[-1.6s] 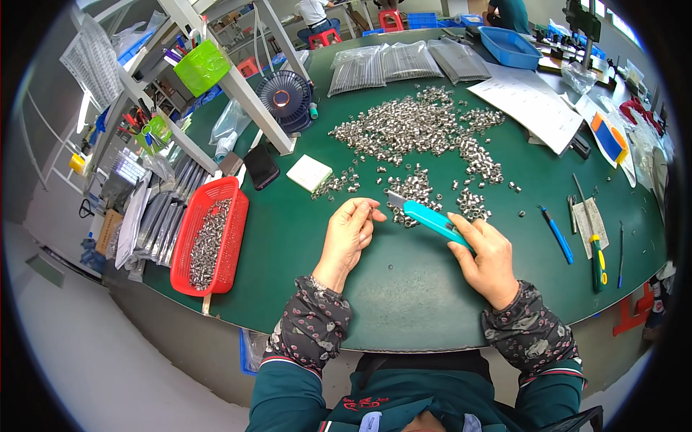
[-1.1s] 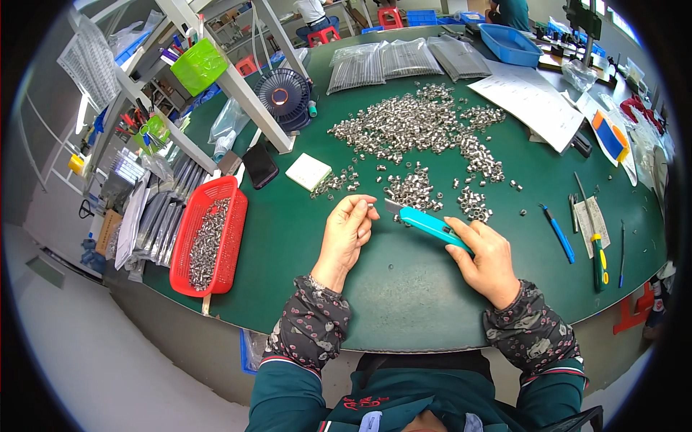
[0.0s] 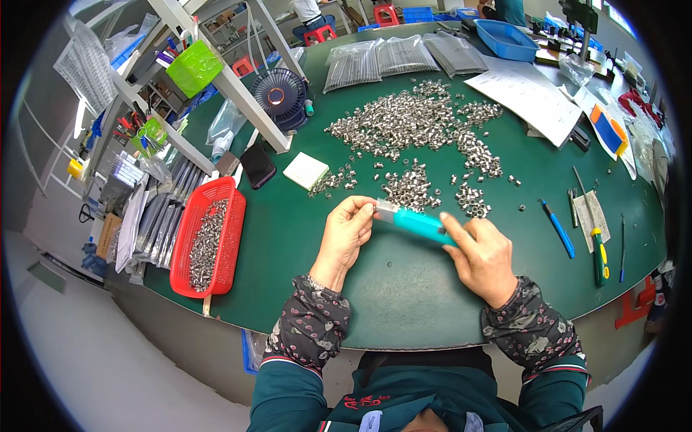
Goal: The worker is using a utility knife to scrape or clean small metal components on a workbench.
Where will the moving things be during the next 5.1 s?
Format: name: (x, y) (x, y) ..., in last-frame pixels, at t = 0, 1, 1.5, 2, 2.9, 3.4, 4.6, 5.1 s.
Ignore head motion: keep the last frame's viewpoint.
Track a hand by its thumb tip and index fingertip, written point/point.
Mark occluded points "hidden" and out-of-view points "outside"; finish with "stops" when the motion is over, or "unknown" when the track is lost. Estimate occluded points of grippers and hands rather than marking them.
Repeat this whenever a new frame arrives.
teal utility knife: (421, 225) (430, 221) (436, 206) (439, 206) (423, 230) (422, 229) (425, 225) (424, 230)
small metal ring: hidden hidden hidden (393, 213) (374, 205) (375, 209) (368, 211) (368, 204)
left hand: (371, 206)/(375, 203) (370, 203)/(372, 200) (368, 202)/(374, 203) (391, 220)/(388, 212) (365, 201)/(374, 200) (367, 201)/(375, 206) (361, 196)/(369, 216) (360, 198)/(367, 204)
right hand: (452, 247)/(449, 214) (454, 243)/(452, 216) (457, 235)/(459, 205) (459, 235)/(461, 204) (446, 251)/(443, 224) (448, 251)/(443, 223) (456, 247)/(452, 218) (449, 251)/(446, 224)

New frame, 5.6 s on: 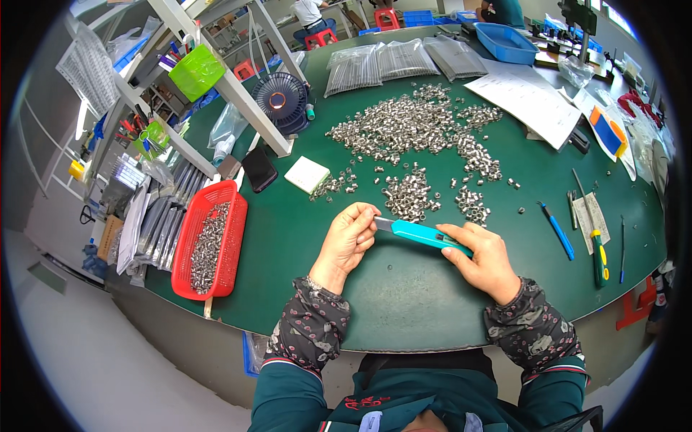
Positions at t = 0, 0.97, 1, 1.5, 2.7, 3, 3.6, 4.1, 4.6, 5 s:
teal utility knife: (422, 234) (420, 238) (420, 238) (421, 242) (422, 234) (422, 236) (426, 226) (423, 234) (443, 204) (442, 204)
left hand: (367, 208)/(374, 212) (371, 210)/(369, 228) (371, 210)/(369, 228) (361, 202)/(364, 225) (365, 208)/(373, 209) (368, 208)/(375, 213) (362, 203)/(373, 209) (368, 207)/(375, 205) (364, 207)/(374, 210) (372, 203)/(375, 214)
right hand: (445, 253)/(442, 229) (448, 254)/(444, 229) (449, 254)/(444, 228) (451, 256)/(445, 233) (446, 252)/(444, 229) (447, 254)/(443, 231) (450, 248)/(449, 223) (446, 253)/(444, 230) (462, 232)/(466, 205) (460, 231)/(464, 206)

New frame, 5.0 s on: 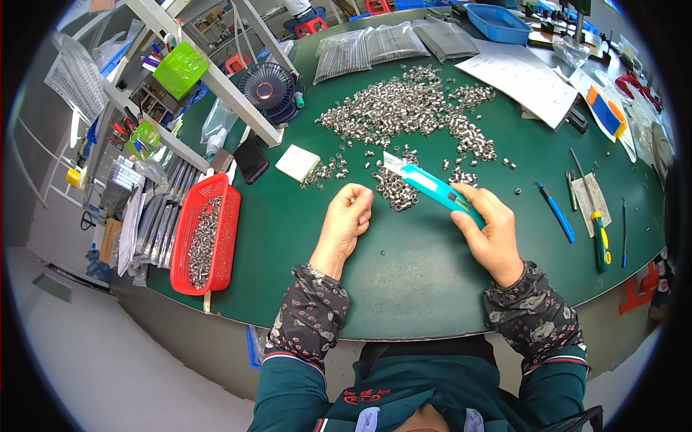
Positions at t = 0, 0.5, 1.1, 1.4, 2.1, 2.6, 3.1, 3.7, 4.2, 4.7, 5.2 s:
teal utility knife: (434, 187) (430, 189) (429, 195) (428, 195) (417, 215) (414, 219) (414, 220) (412, 224) (413, 220) stops
small metal ring: hidden hidden (391, 211) (382, 206) (360, 192) (364, 203) (364, 207) (364, 219) (364, 211) (364, 197) (364, 201)
left hand: (363, 188)/(367, 199) (387, 207)/(382, 200) (359, 189)/(368, 198) (391, 225)/(383, 218) (349, 187)/(358, 190) (356, 190)/(363, 200) (359, 188)/(363, 207) (368, 202)/(360, 221) (363, 196)/(366, 214) (354, 192)/(360, 193) (358, 196)/(363, 196)
right hand: (454, 214)/(456, 188) (451, 217)/(454, 189) (450, 219)/(451, 194) (450, 218)/(451, 192) (439, 235)/(436, 210) (439, 236)/(435, 214) (441, 236)/(438, 212) (446, 237)/(438, 211) (449, 236)/(441, 207) (442, 234)/(438, 210) (440, 236)/(435, 215)

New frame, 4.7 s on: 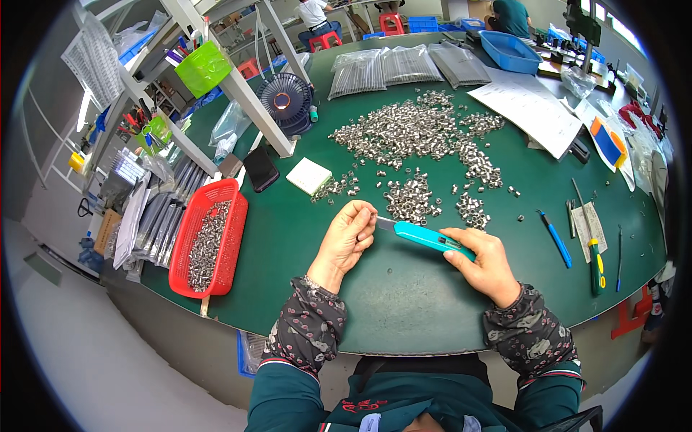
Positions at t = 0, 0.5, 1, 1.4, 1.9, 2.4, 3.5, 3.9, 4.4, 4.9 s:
teal utility knife: (425, 237) (423, 240) (424, 236) (424, 235) (434, 223) (422, 237) (426, 236) (425, 240) (425, 238) (439, 218)
right hand: (447, 255)/(445, 232) (445, 257)/(442, 237) (449, 254)/(449, 231) (451, 253)/(450, 229) (455, 251)/(456, 223) (447, 257)/(446, 233) (450, 258)/(450, 232) (449, 260)/(451, 234) (447, 258)/(447, 235) (458, 243)/(462, 219)

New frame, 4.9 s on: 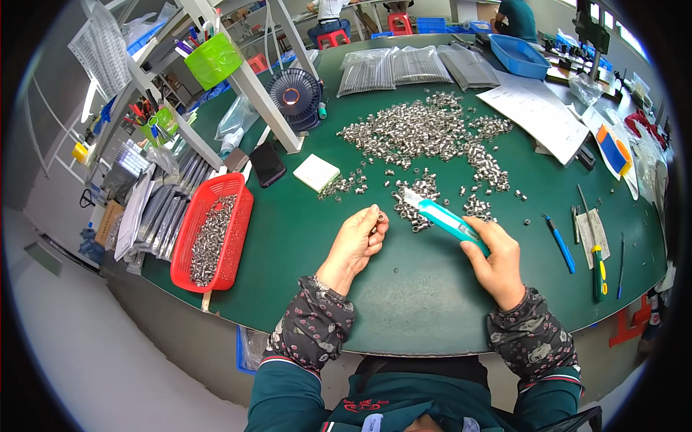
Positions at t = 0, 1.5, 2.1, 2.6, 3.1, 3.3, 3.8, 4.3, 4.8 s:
teal utility knife: (446, 219) (447, 221) (433, 234) (430, 237) (429, 239) (442, 223) (439, 230) stops
small metal ring: (381, 218) (379, 213) (375, 211) (380, 215) (378, 218) (355, 215) hidden hidden hidden
small metal ring: hidden hidden hidden hidden hidden hidden hidden (319, 193) (380, 205)
left hand: (375, 207)/(384, 219) (375, 208)/(385, 216) (369, 206)/(379, 210) (373, 208)/(383, 218) (371, 206)/(380, 221) (352, 199)/(357, 208) (313, 187)/(319, 189) (321, 195)/(314, 198) (370, 204)/(378, 202)
right hand: (464, 245)/(469, 221) (463, 246)/(468, 221) (455, 255)/(456, 232) (453, 259)/(454, 234) (451, 260)/(452, 236) (461, 247)/(465, 223) (459, 255)/(463, 228) (456, 256)/(459, 230) (453, 250)/(452, 228)

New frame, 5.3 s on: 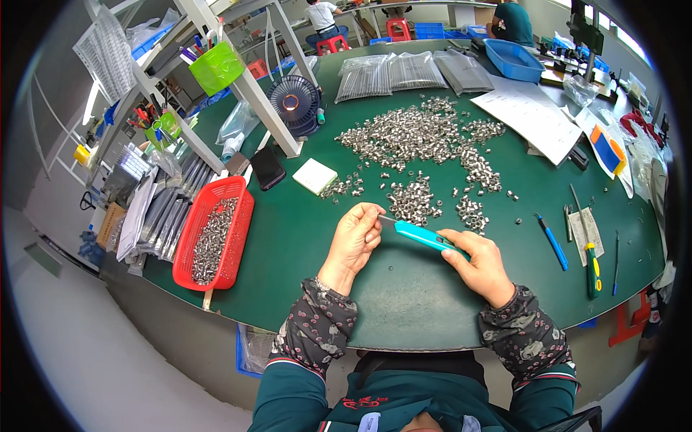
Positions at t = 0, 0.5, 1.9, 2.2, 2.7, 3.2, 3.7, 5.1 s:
teal utility knife: (424, 237) (436, 218) (423, 239) (424, 238) (424, 238) (424, 239) (421, 242) (426, 237)
left hand: (371, 207)/(379, 212) (364, 203)/(375, 217) (372, 211)/(381, 213) (373, 212)/(380, 217) (374, 211)/(379, 221) (374, 210)/(378, 223) (372, 208)/(374, 227) (369, 211)/(375, 219)
right hand: (443, 254)/(440, 235) (453, 248)/(455, 221) (444, 257)/(444, 236) (447, 256)/(447, 234) stops

